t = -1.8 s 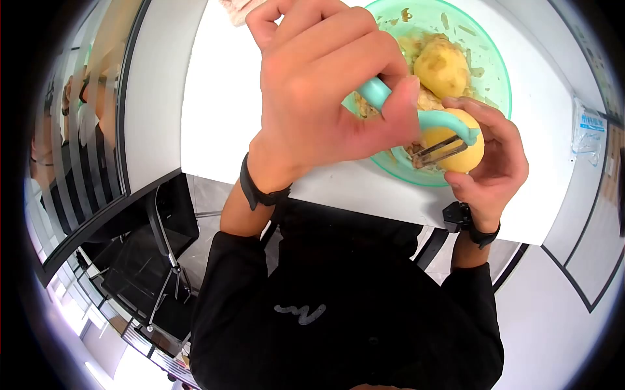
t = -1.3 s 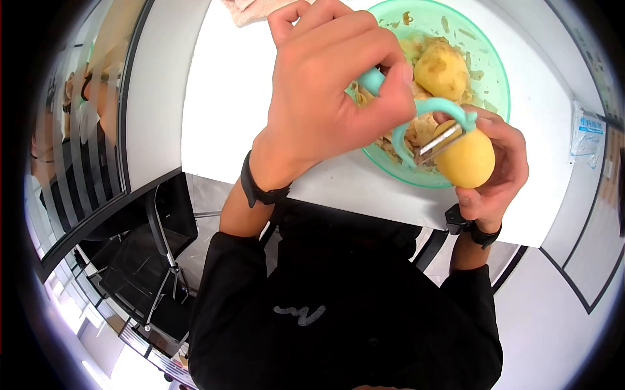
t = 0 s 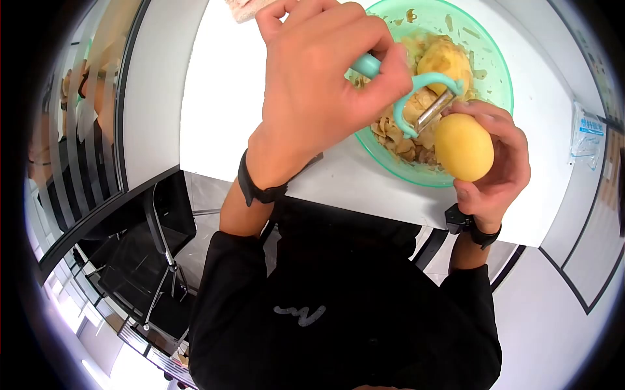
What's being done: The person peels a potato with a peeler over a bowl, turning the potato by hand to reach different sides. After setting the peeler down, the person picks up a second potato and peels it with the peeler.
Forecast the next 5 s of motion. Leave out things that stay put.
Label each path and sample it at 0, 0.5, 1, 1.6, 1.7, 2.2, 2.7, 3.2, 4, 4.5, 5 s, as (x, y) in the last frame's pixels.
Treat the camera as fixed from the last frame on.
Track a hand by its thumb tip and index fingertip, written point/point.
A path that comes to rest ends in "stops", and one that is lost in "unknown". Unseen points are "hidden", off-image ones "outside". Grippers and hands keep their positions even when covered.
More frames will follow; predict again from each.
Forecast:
teal Y-shaped peeler: (405, 90) (420, 124) (409, 118) (405, 106) (402, 99) (397, 84) (394, 77) (389, 78) (416, 63) (423, 75) (420, 48)
smooth peeled yellow potato: (464, 147) (446, 137) (446, 148) (463, 158) (469, 154) (457, 152) (429, 144) (413, 154) (483, 128) (506, 129) (508, 104)
left hand: (388, 55)/(380, 58) (396, 85)/(397, 83) (386, 80)/(384, 73) (386, 64)/(381, 69) (386, 57)/(376, 64) (391, 53)/(372, 60) (394, 49)/(376, 57) (392, 47)/(376, 56) (401, 68)/(390, 41) (420, 48)/(406, 47) (418, 19)/(391, 29)
right hand: (448, 179)/(479, 113) (435, 164)/(458, 104) (436, 173)/(460, 112) (455, 185)/(475, 128) (462, 182)/(483, 123) (456, 185)/(466, 120) (429, 170)/(436, 116) (418, 179)/(417, 126) (482, 153)/(496, 95) (541, 152)/(504, 89) (536, 123)/(515, 72)

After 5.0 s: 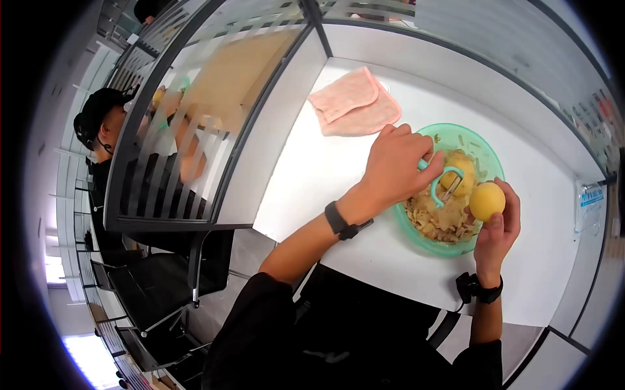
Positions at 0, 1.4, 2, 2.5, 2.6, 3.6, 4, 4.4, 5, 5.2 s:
teal Y-shaped peeler: (436, 175) (440, 160) (441, 169) (441, 172) (442, 172) (446, 182) (451, 188) (447, 177) (451, 187) (453, 191)
smooth peeled yellow potato: (486, 202) (510, 176) (495, 193) (489, 189) (488, 189) (487, 194) (476, 196) (481, 196) (471, 198) (469, 200)
left hand: (436, 156)/(421, 163) (441, 169)/(428, 155) (443, 176)/(432, 157) (443, 178)/(433, 160) (442, 179)/(433, 161) (446, 182)/(438, 168) (450, 190)/(443, 174) (448, 180)/(437, 165) (450, 188)/(442, 172) (451, 190)/(443, 174)
right hand: (500, 209)/(495, 179) (508, 188)/(511, 155) (482, 203)/(501, 174) (479, 206)/(500, 171) (478, 205)/(501, 171) (478, 210)/(492, 178) (471, 212)/(484, 182) (475, 213)/(489, 182) (468, 214)/(478, 182) (466, 216)/(478, 182)

